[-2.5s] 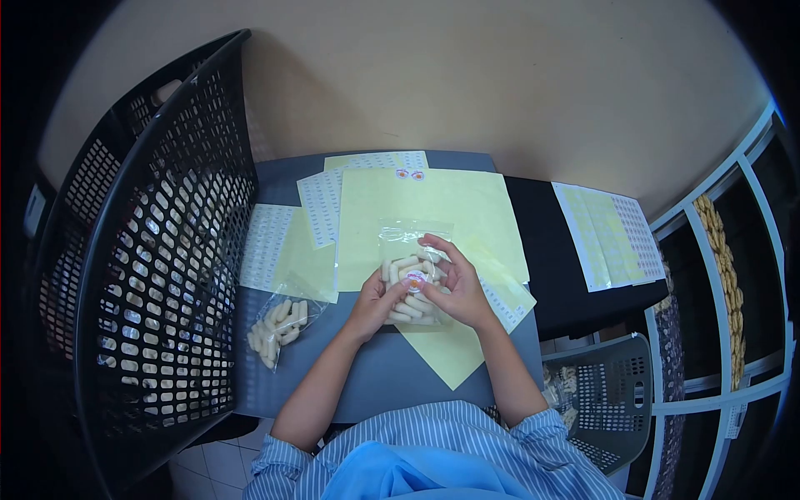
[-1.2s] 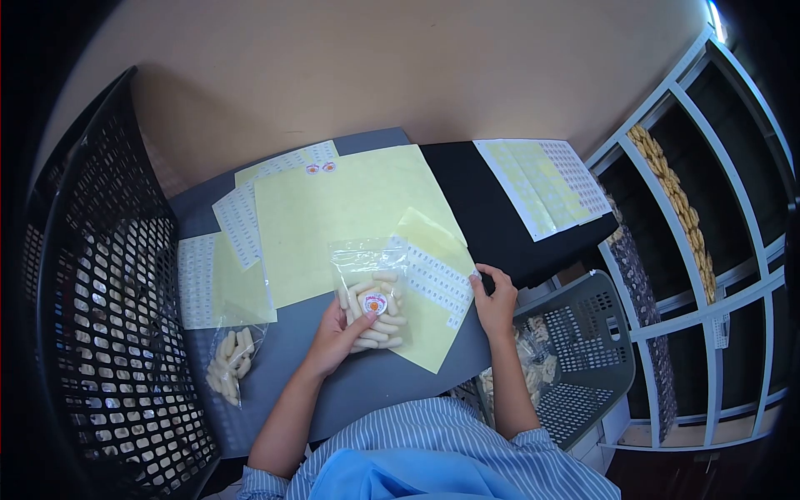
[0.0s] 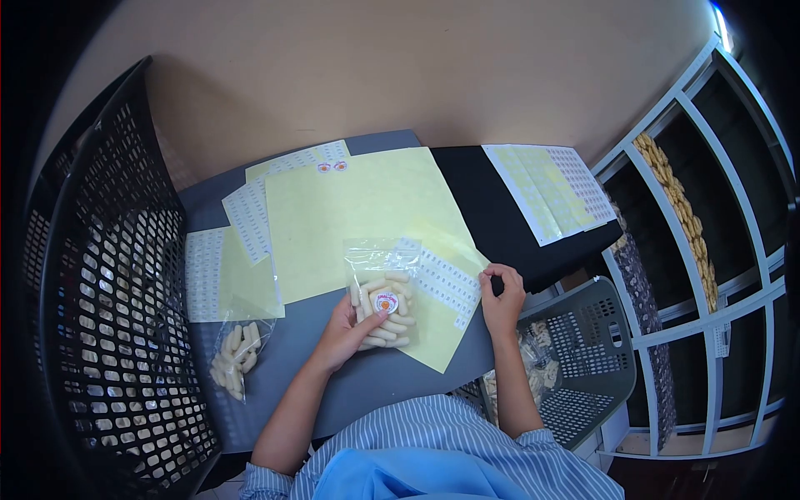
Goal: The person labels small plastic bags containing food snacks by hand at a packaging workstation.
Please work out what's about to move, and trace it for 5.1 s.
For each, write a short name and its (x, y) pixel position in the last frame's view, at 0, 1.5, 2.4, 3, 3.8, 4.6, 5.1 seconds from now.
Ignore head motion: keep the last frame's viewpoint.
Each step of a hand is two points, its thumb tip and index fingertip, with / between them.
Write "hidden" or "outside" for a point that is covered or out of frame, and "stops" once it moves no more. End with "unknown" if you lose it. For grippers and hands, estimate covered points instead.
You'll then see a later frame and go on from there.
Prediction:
clear bag of white snack sticks: (382, 296) (341, 272) (339, 272) (325, 289) (388, 288) hidden hidden
clear bag of white snack sticks: (239, 350) (239, 350) (239, 350) (239, 350) (239, 350) (248, 316) (306, 299)
yellow sheet with narrow band of labels: (434, 290) (403, 296) stops
small white label: (482, 272) (319, 277) (310, 282) (287, 281) hidden hidden hidden
left hand: (384, 312)/(382, 291) (322, 284)/(326, 258) (307, 287)/(322, 259) (291, 276)/(306, 263) (314, 278)/(318, 257) (262, 335)/(220, 289) (281, 287)/(305, 252)
right hand: (486, 275)/(490, 275) (328, 279)/(331, 276) (317, 282)/(325, 278) (342, 286)/(371, 230) (386, 306)/(418, 242) (571, 296)/(591, 292) (349, 251)/(346, 232)

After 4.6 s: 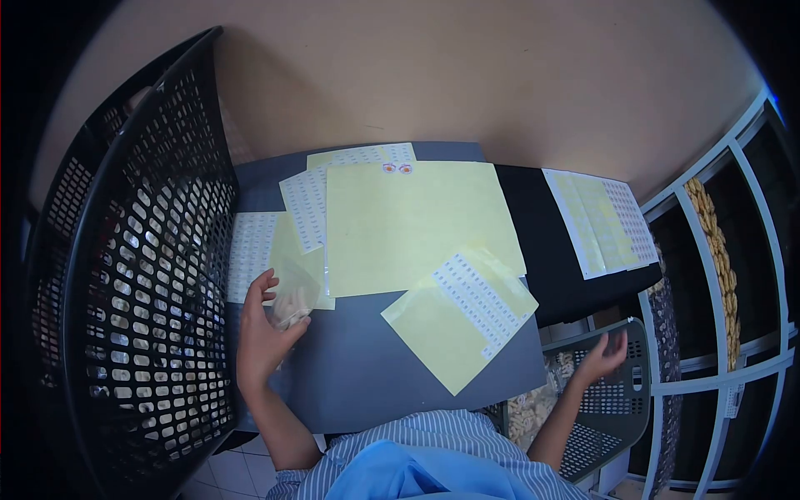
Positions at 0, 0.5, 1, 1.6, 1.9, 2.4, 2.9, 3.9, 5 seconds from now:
clear bag of white snack sticks: (292, 304) (361, 301) (397, 297) (387, 300) (384, 303) (385, 302) (384, 301) (389, 289) (398, 284)
left hand: (305, 326)/(269, 272) (340, 286)/(368, 254) (401, 280)/(395, 262) (384, 282)/(354, 244) (383, 281)/(333, 229) (389, 284)/(331, 226) (389, 287)/(331, 227) (365, 276)/(299, 222) (370, 279)/(313, 222)
right hand: (606, 335)/(625, 334) (412, 260)/(411, 240) (409, 264)/(410, 257) (398, 279)/(398, 274) (399, 280)/(399, 274) (404, 279)/(406, 274) (399, 286)/(400, 279) (411, 273)/(415, 270) (424, 266)/(427, 265)

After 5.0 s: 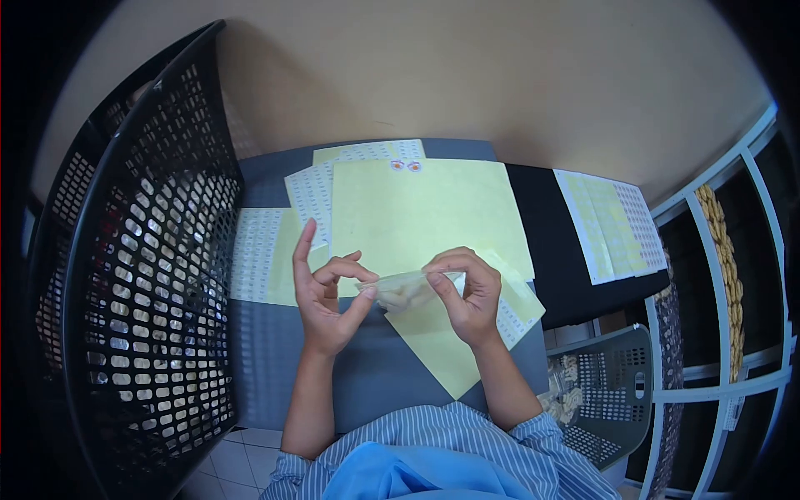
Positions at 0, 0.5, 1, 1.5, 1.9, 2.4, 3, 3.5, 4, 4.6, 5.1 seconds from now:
clear bag of white snack sticks: (401, 291) (449, 323) (457, 314) (466, 333) (466, 335) (468, 333) (443, 292) (424, 262) (423, 262) (427, 307) (437, 312)
small white label: hidden hidden hidden hidden hidden (537, 317) (481, 291) (403, 271) (403, 271) (389, 275) (423, 268)
left hand: (374, 283)/(316, 223) (444, 313)/(429, 259) (452, 304)/(455, 284) (459, 315)/(467, 302) (460, 316)/(467, 303) (460, 316)/(468, 302) (434, 298)/(431, 276) (400, 282)/(409, 258) (398, 282)/(408, 258) (396, 271)/(408, 271) (399, 244)/(375, 207)
right hand: (430, 272)/(433, 271) (502, 305)/(491, 292) (532, 325)/(544, 314) (539, 326)/(548, 316) (539, 326)/(545, 318) (539, 325)/(546, 321) (487, 301)/(490, 297) (415, 277)/(417, 272) (411, 275)/(415, 273) (449, 209)/(460, 198) (422, 167)/(419, 158)

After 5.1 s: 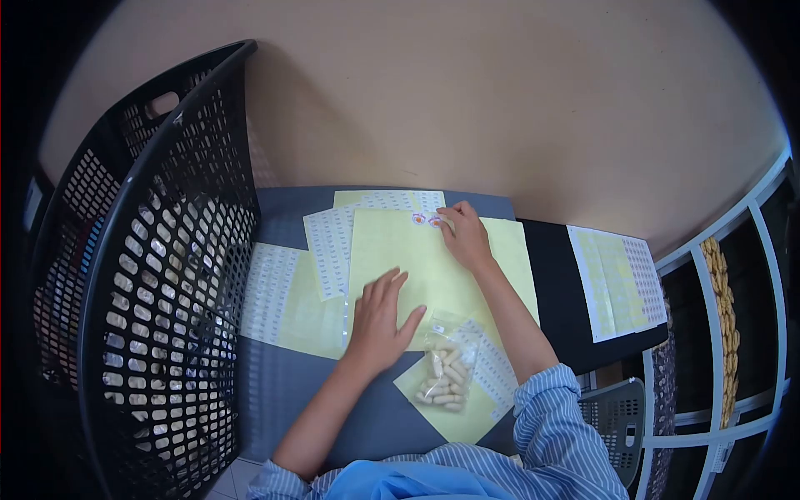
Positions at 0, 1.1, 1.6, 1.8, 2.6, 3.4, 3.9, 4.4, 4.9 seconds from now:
clear bag of white snack sticks: (445, 367) (445, 367) (445, 367) (445, 367) (445, 367) (435, 339) (434, 338) (439, 336) (442, 340)
round pink logo sticker: (435, 220) (432, 221) (438, 227) (440, 229) (514, 296) (448, 357) (443, 354) (446, 359) (450, 357)
small white label: (438, 329) (438, 329) (438, 329) (438, 329) (438, 329) (421, 303) (420, 302) (425, 306) (427, 304)
left hand: (419, 309)/(398, 269) (431, 252)/(419, 218) (431, 253)/(419, 217) unknown
right hand: (444, 224)/(442, 214) (440, 220)/(443, 220) (449, 226)/(447, 224) (450, 225)/(449, 223) (516, 300)/(516, 298) (459, 357)/(469, 352) (455, 359)/(465, 352) (449, 359)/(461, 348) (457, 351)/(472, 319)

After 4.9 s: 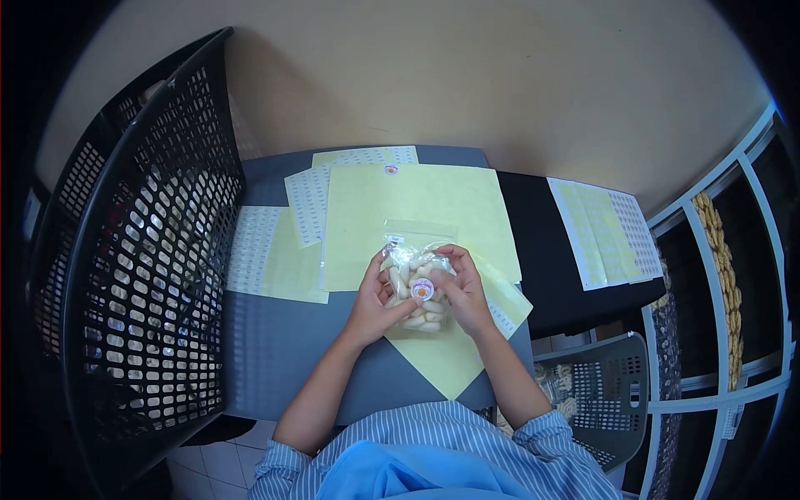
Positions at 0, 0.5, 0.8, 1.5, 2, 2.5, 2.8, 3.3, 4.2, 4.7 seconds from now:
clear bag of white snack sticks: (418, 280) (419, 277) (421, 278) (558, 302) (561, 403) hidden hidden hidden hidden hidden
yellow sheet with narrow band of labels: (456, 327) (456, 327) (456, 327) (456, 327) (456, 327) (454, 321) (516, 315) (510, 218) (499, 199) (487, 202)
full sheet of white labels: (308, 205) (308, 205) (308, 205) (308, 205) (308, 205) (308, 205) (308, 205) (302, 204) (292, 229) (292, 229)
round pink logo sticker: (421, 290) (425, 290) (428, 289) (566, 314) hidden hidden hidden hidden hidden hidden
left hand: (420, 302)/(392, 247) (415, 287)/(396, 243) (417, 286)/(394, 243) (421, 287)/(405, 233) (301, 290)/(267, 261) (290, 288)/(265, 266) (293, 243)/(270, 222) (290, 219)/(267, 188) (325, 170)/(296, 149) (321, 170)/(310, 156)
right hand: (427, 280)/(440, 249) (428, 290)/(440, 244) (436, 280)/(445, 241) (570, 317)/(598, 292) (562, 400)/(584, 404) (518, 310)/(525, 297) (571, 328)/(574, 323) (548, 272)/(564, 254) (524, 244)/(536, 232) (503, 255)/(524, 233)

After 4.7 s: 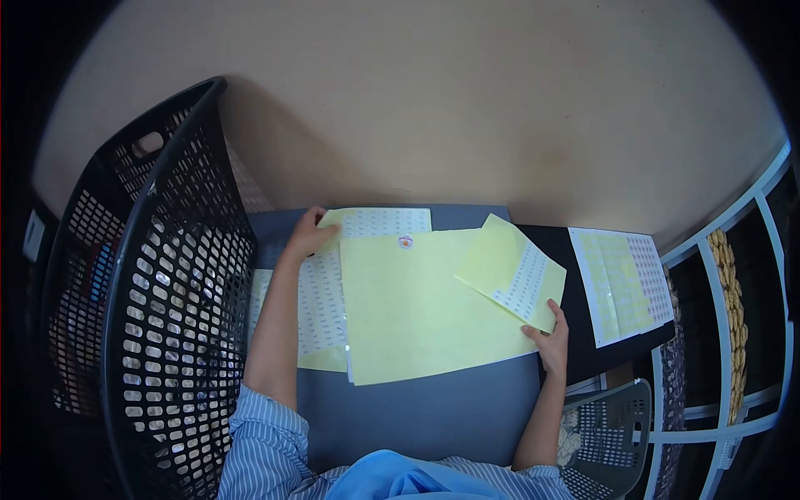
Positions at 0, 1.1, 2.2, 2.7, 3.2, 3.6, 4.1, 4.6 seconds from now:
yellow sheet with narrow band of labels: (510, 271) hidden (477, 309) hidden hidden hidden hidden hidden
yellow sheet mostly filled with labels: (375, 224) (489, 286) (482, 283) (328, 225) (309, 264) stops
yellow sheet half filled with labels: (300, 337) (300, 337) (300, 337) (300, 337) (293, 366) (286, 389) (299, 417) (304, 481)
left hand: (337, 233)/(324, 214) (406, 230)/(417, 217) (307, 350)/(284, 321) (312, 365)/(276, 330) (311, 387)/(260, 344) (299, 400)/(246, 362) (336, 499)/(302, 446) outside
right hand: (522, 330)/(544, 304) (534, 323)/(535, 310) (534, 305)/(541, 294) (364, 235)/(379, 224) (327, 318)/(329, 284) (313, 421)/(302, 380) (306, 404)/(298, 366) (319, 469)/(294, 436)

